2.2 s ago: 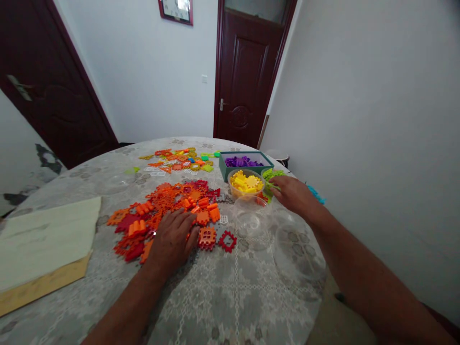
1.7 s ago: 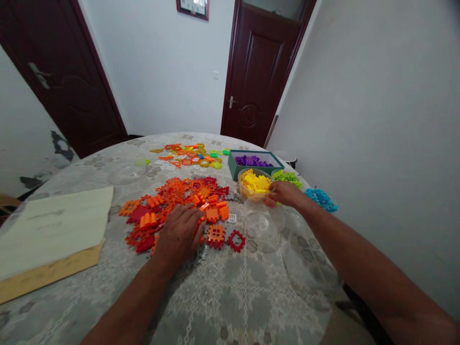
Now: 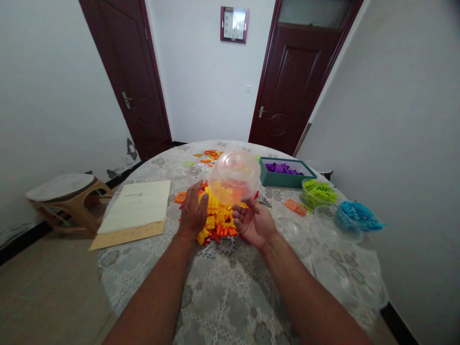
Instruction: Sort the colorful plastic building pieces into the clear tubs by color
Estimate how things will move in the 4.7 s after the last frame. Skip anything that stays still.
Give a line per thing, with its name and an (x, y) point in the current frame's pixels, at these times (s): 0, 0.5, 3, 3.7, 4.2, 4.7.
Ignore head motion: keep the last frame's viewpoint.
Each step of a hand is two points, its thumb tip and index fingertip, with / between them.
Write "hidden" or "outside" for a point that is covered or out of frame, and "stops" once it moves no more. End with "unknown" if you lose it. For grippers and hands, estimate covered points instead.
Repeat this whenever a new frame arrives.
wide clear plastic tub: (234, 178) (243, 206) (216, 191) (208, 183) (184, 179) (177, 179)
flat orange building piece: (295, 207) (295, 207) (262, 194) (253, 192) stops
left hand: (205, 195)/(204, 182) (223, 204)/(223, 196) (208, 186)/(208, 181) (199, 183)/(198, 179) (180, 183)/(176, 181) (171, 180)/(169, 181)
right hand: (246, 198)/(243, 202) (274, 220)/(267, 222) (253, 194)/(257, 194) (295, 186)/(297, 183) (298, 190)/(298, 186) unknown

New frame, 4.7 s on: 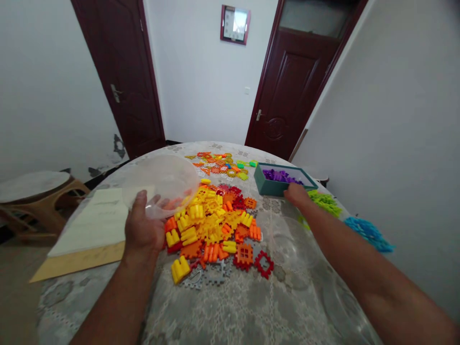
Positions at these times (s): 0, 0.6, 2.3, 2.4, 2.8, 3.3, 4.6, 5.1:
wide clear plastic tub: (161, 187) (157, 184) (120, 213) (120, 212) (120, 212) (127, 214) (152, 215) (222, 209)
teal cardboard box: (285, 179) (284, 178) hidden hidden (235, 168) (277, 136) (272, 174) (275, 173)
bunch of purple building pieces: (280, 174) (277, 172) hidden hidden (214, 230) stops
left hand: (151, 190)/(150, 190) (142, 191)/(143, 189) (97, 232)/(99, 226) (99, 231)/(100, 225) (101, 231)/(100, 225) (116, 226)/(110, 221) (138, 222)/(136, 212) unknown

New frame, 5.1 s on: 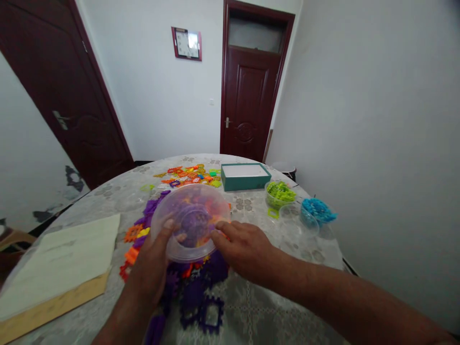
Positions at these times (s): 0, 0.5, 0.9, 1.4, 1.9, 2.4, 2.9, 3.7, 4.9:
wide clear plastic tub: (191, 222) (246, 193) stops
small clear plastic tub: (279, 196) (279, 196) (279, 196) (279, 196) (279, 196) (279, 196) (276, 196) (272, 192) (220, 200)
bunch of lime green building pieces: (280, 194) (280, 194) (280, 194) (280, 194) (280, 194) (280, 194) (273, 196) (270, 188) (220, 197)
right hand: (222, 247)/(215, 239) (252, 199)/(254, 201) (249, 201)/(251, 202) (256, 179)/(254, 178) (255, 177)/(256, 178) (256, 176)/(255, 175) (272, 196)/(274, 192) (274, 190)/(273, 191) (232, 207)/(235, 207)

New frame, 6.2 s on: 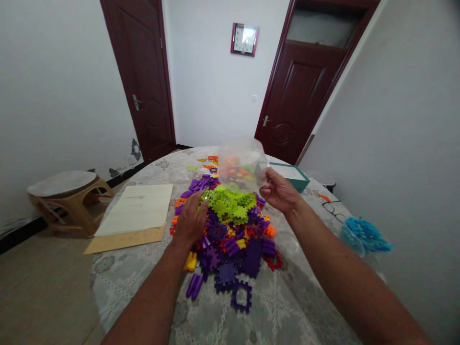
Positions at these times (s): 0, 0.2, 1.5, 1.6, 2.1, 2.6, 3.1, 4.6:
small clear plastic tub: (242, 165) (297, 146) (312, 196) stops
shallow clear plastic tub: (293, 247) (293, 247) (293, 247) (293, 247) (295, 247) (295, 245) (296, 245) (293, 229)
left hand: (205, 202)/(206, 192) (229, 208)/(231, 196) (235, 217)/(231, 206) (242, 222)/(240, 212) (293, 251)/(293, 248) (292, 254)/(297, 253) (293, 254)/(301, 246) (291, 237)/(295, 238)
right hand: (265, 168)/(266, 174) (319, 155)/(319, 162) (339, 233)/(337, 230) (330, 233)/(329, 231) (323, 236)/(321, 237) (313, 214)/(309, 210) (309, 226)/(304, 219) (373, 260)/(357, 250)

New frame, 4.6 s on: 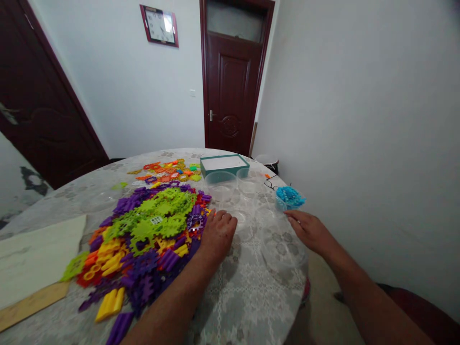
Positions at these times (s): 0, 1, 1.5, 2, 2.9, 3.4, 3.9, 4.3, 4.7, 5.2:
small clear plastic tub: (288, 199) (288, 199) (288, 199) (288, 201) (290, 197) (244, 185) (181, 198) (178, 192) (200, 175) (292, 188)
bunch of blue building pieces: (290, 196) (290, 196) (290, 196) (289, 198) (290, 194) (243, 183) (180, 199) (171, 213) (174, 217) (174, 217)
large clear plastic tub: (285, 249) (281, 249) (266, 234) (261, 237) stops
left hand: (230, 227)/(234, 226) (234, 219)/(241, 211) (217, 238)/(224, 232) (247, 266)/(259, 252) (162, 234)/(161, 219) (172, 243)/(169, 225) (171, 242)/(146, 220) (171, 242)/(144, 220) (171, 241)/(156, 221) (173, 240)/(162, 222)
right hand: (289, 220)/(282, 216) (289, 226)/(285, 225) (277, 216)/(276, 223) (301, 205)/(301, 209) (300, 203)/(301, 204) (256, 189)/(259, 192) (195, 203)/(199, 211) (189, 203)/(191, 210) (207, 189)/(211, 196) (303, 194)/(306, 198)

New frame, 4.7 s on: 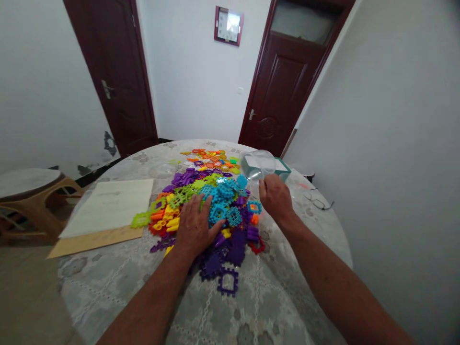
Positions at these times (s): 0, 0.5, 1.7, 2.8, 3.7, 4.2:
small clear plastic tub: (258, 167) (349, 203) (303, 176) (302, 174) stops
right hand: (261, 181)/(262, 189) (360, 213)/(364, 219) (302, 190)/(297, 185) (295, 209)/(292, 208) (298, 188)/(295, 190) (298, 187)/(294, 188)

